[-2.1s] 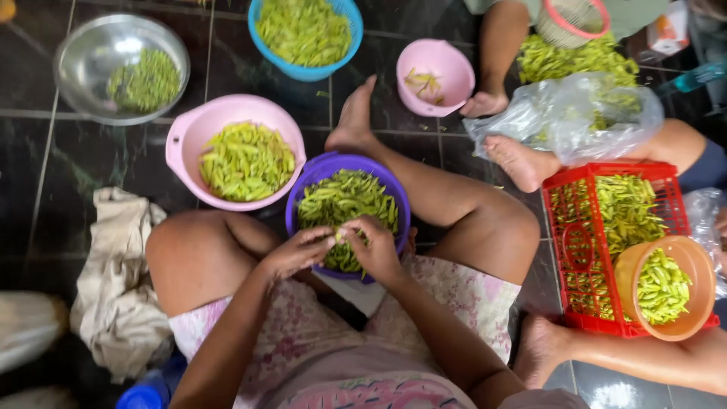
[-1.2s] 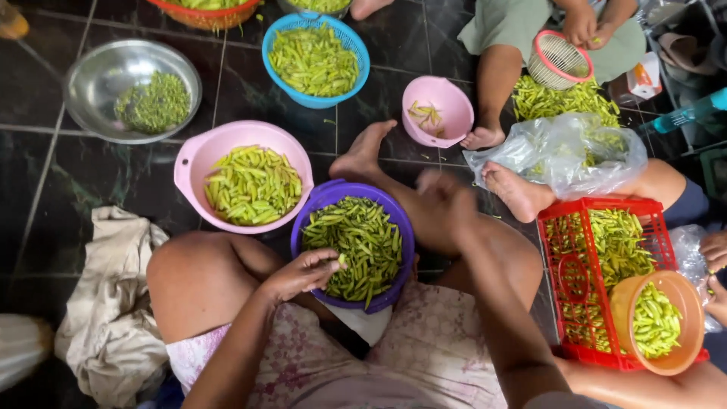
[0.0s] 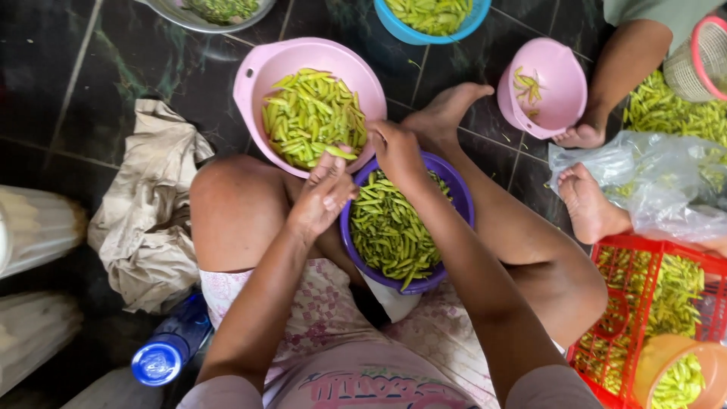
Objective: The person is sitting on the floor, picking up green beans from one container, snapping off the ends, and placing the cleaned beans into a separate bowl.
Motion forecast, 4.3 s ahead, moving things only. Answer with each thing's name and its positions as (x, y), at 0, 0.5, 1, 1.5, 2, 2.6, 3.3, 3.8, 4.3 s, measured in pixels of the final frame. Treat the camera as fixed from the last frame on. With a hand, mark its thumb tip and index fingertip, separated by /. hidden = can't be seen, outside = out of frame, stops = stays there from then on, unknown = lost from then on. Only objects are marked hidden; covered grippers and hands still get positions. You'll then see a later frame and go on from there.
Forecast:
green bean pod: (341, 152) (347, 152) (314, 147) (308, 146) (307, 147) (307, 146) hidden hidden hidden
green bean pod: hidden hidden hidden hidden hidden (345, 144) (413, 200) (420, 207) hidden
left hand: (337, 161)/(349, 146) (343, 160)/(357, 146) (314, 156)/(323, 145) (308, 156)/(318, 144) (305, 154)/(318, 143) (306, 155)/(316, 143) (316, 163)/(310, 129) (318, 158)/(328, 136) (326, 163)/(336, 143)
right hand: (372, 135)/(365, 128) (342, 123)/(342, 106) (357, 125)/(351, 115) (340, 124)/(339, 115) (350, 120)/(348, 111) (353, 153)/(345, 137) (420, 202)/(409, 189) (427, 209)/(419, 199) (519, 152)/(513, 145)

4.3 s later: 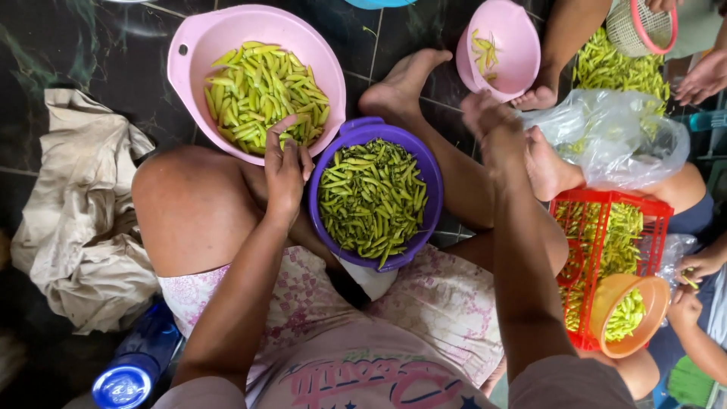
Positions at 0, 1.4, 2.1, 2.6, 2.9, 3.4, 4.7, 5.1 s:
purple plastic bowl of beans: (376, 194) (376, 194) (376, 194) (376, 194) (376, 194) (374, 182) (390, 201) (398, 196)
green bean pod: hidden (369, 176) (365, 183) (342, 168) (335, 163) (323, 154) hidden hidden
left hand: (287, 142)/(295, 119) (362, 184)/(371, 177) (358, 189)/(355, 168) (342, 173)/(341, 155) (334, 166)/(337, 156) (321, 157)/(328, 152) (297, 160)/(291, 129) (301, 153)/(320, 141)
right hand: (485, 111)/(478, 104) (394, 175)/(389, 172) (376, 188)/(371, 183) (442, 179)/(439, 170) (503, 82)/(501, 85) (421, 176)/(419, 174) (439, 220)/(442, 205) (447, 167)/(446, 154)

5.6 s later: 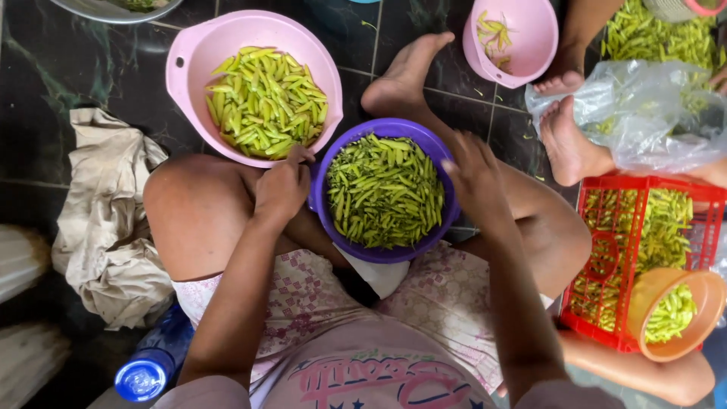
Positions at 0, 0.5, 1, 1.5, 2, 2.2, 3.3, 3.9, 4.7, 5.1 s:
green bean pod: hidden hidden hidden hidden hidden hidden (394, 157) (367, 201) (344, 187) (351, 193)
left hand: (305, 169)/(308, 166) (305, 176)/(304, 165) (304, 176)/(307, 181) (306, 180)/(307, 187) (309, 182)/(301, 177) (304, 174)/(294, 176) (317, 181)/(326, 163) (360, 205)/(369, 198) (340, 186)/(357, 189) (348, 190)/(363, 191)
right hand: (443, 160)/(449, 131) (437, 195)/(456, 187) (459, 200)/(475, 193) (446, 194)/(467, 193) (449, 185)/(465, 181) (435, 187)/(443, 185) (408, 161)/(398, 152) (381, 204)/(381, 200) (408, 158)/(394, 149) (404, 152)/(401, 147)

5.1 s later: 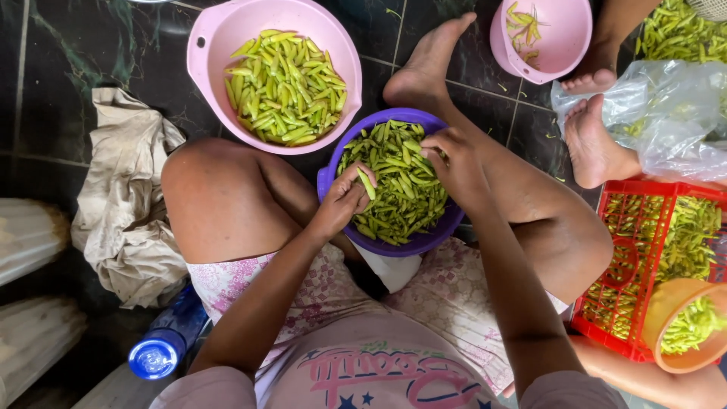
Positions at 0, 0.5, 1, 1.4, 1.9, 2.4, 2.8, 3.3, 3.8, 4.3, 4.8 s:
green bean pod: (367, 185) (370, 181) (371, 175) (367, 176) (375, 184) (383, 197) (339, 77) hidden hidden hidden hidden
green bean pod: hidden hidden hidden hidden hidden hidden hidden hidden (380, 179) (376, 188) (353, 174)
left hand: (363, 182)/(379, 184) (366, 179)/(381, 182) (375, 184)/(386, 180) (364, 181)/(377, 188) (374, 187)/(393, 197) (370, 183)/(384, 199) (341, 173)/(361, 144) (347, 179)/(359, 154) (368, 188)/(379, 165) (370, 189)/(385, 175) (350, 176)/(360, 186)
right hand: (424, 147)/(421, 142) (383, 198)/(382, 196) (382, 192)/(383, 191) (371, 198)/(372, 196) (364, 194)/(361, 160) (383, 182)/(368, 166) (378, 107)/(381, 70) (392, 167)/(394, 158) (392, 175)/(395, 167) (377, 187)/(381, 188) (375, 192)/(364, 176)

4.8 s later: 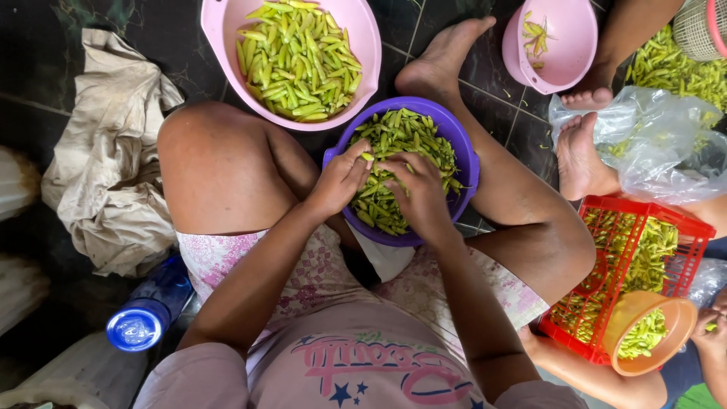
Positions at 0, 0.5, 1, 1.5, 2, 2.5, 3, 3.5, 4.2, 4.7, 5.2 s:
green bean pod: (367, 157) (379, 166) (382, 170) (370, 157) (370, 158) (374, 160) (383, 171) (391, 181) (397, 196) stops
green bean pod: hidden hidden hidden hidden hidden hidden hidden hidden hidden (416, 160) (392, 192)
left hand: (363, 158)/(373, 170) (368, 165)/(380, 172) (379, 174)/(387, 160) (364, 160)/(377, 159) (365, 163)/(376, 167) (371, 167)/(382, 165) (381, 171)/(387, 163) (383, 178)/(390, 158) (391, 195)/(402, 175) (390, 190)/(399, 171) (394, 193)/(405, 171)
right hand: (387, 178)/(378, 160) (395, 161)/(393, 156) (394, 168)/(394, 170) (433, 165)/(430, 156) (413, 157)/(415, 149) (397, 173)/(391, 166) (375, 171)/(375, 169) (395, 172)/(395, 170) (452, 150)/(438, 138) (422, 167)/(421, 152) (398, 188)/(390, 173)

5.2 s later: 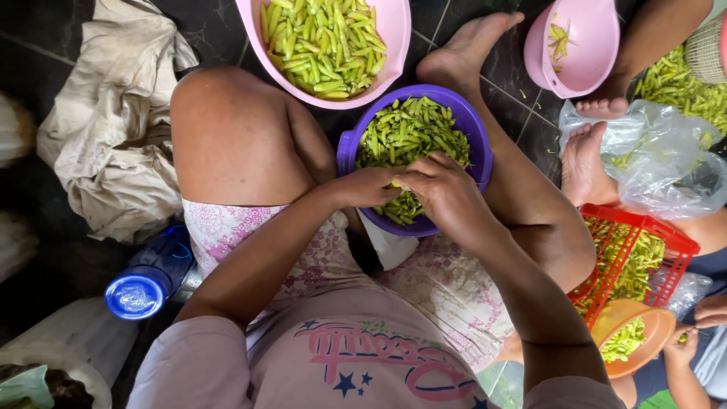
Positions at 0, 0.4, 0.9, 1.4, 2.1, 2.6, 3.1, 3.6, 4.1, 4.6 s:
green bean pod: (396, 183) (402, 181) (401, 53) hidden hidden hidden hidden hidden hidden hidden
green bean pod: (399, 183) (403, 182) (410, 48) hidden hidden hidden hidden hidden hidden hidden
green bean pod: hidden hidden hidden hidden (400, 187) (402, 195) (400, 196) (373, 110) hidden hidden
green bean pod: hidden hidden hidden hidden hidden hidden (468, 178) (452, 172) (435, 166) (416, 165)
left hand: (398, 185)/(410, 163) (397, 186)/(409, 166) (394, 201)/(401, 198) (400, 199)/(407, 205) (402, 195)/(415, 185) (401, 196)/(409, 190) (401, 195)/(406, 204) (385, 120)/(409, 91) (411, 170)/(427, 134) (408, 172)/(423, 166)
right hand: (412, 179)/(405, 163) (404, 186)/(390, 169) (445, 94)/(440, 54) (428, 151)/(434, 140) (410, 186)/(410, 178) (410, 189)/(409, 188) (458, 169)/(456, 166) (453, 182)/(458, 178) (454, 160)/(459, 153) (431, 151)/(426, 158)

